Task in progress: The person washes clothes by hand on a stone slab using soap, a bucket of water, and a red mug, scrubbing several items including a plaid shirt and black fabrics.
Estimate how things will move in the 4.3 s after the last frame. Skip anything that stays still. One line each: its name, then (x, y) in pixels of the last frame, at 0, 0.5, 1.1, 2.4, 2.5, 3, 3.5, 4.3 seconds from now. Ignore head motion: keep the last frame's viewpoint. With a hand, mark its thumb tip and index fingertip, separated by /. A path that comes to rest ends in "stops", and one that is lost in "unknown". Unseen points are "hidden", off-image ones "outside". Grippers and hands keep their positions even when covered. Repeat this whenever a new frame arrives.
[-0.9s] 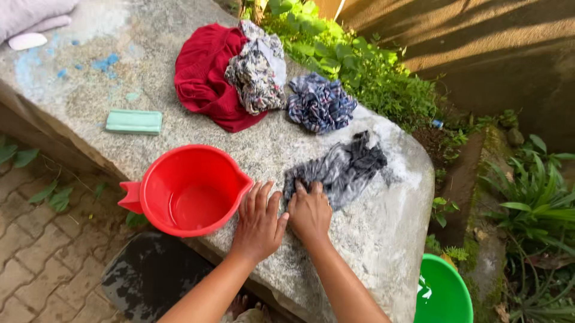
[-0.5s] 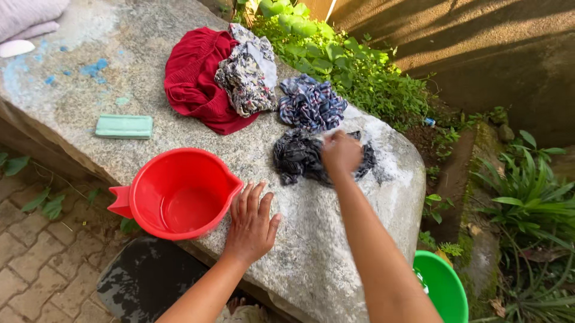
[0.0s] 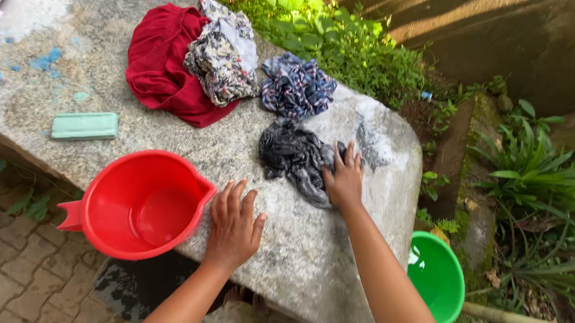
wet black-grey cloth: (299, 160) (300, 161) (303, 146) (295, 145) (296, 145) (303, 143) (303, 142) (305, 155)
left hand: (264, 214)/(254, 191) (265, 217)/(253, 192) (264, 218)/(254, 194) (270, 207)/(257, 181) (271, 189)/(259, 162) (262, 181)/(248, 157) (261, 177)/(245, 155) (259, 175)/(244, 155)
right hand: (326, 169)/(336, 150) (318, 163)/(328, 153) (324, 140)/(336, 136) (321, 143)/(332, 137) (326, 137)/(338, 132) (336, 134)/(348, 131) (334, 147)/(343, 145) (338, 184)/(348, 173)

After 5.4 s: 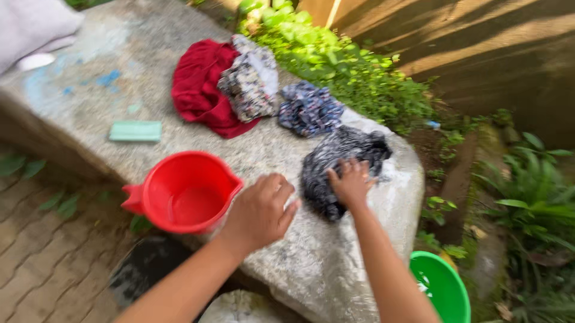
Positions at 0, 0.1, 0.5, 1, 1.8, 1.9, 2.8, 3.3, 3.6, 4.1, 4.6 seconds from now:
wet black-grey cloth: (341, 166) (351, 168) (348, 173) (352, 178) (357, 187) (357, 178) (360, 156) (348, 167) (359, 180) (358, 96) (311, 103)
left hand: (291, 203)/(284, 193) (254, 176)/(247, 178) (227, 202)/(223, 208) (225, 157)/(239, 173) (280, 212)/(270, 187) (277, 216)/(266, 190) (278, 213)/(270, 190) (277, 217)/(269, 194) (278, 217)/(270, 195) (279, 219)/(272, 198) (279, 221)/(272, 201)
right hand: (328, 170)/(341, 159) (336, 173)/(350, 159) (338, 168)/(354, 165) (350, 169)/(362, 164) (347, 192)/(359, 177) (349, 174)/(360, 162) (374, 149)/(381, 138) (334, 153)/(348, 144) (337, 187)/(355, 178) (350, 102)/(366, 87) (293, 90)/(307, 71)

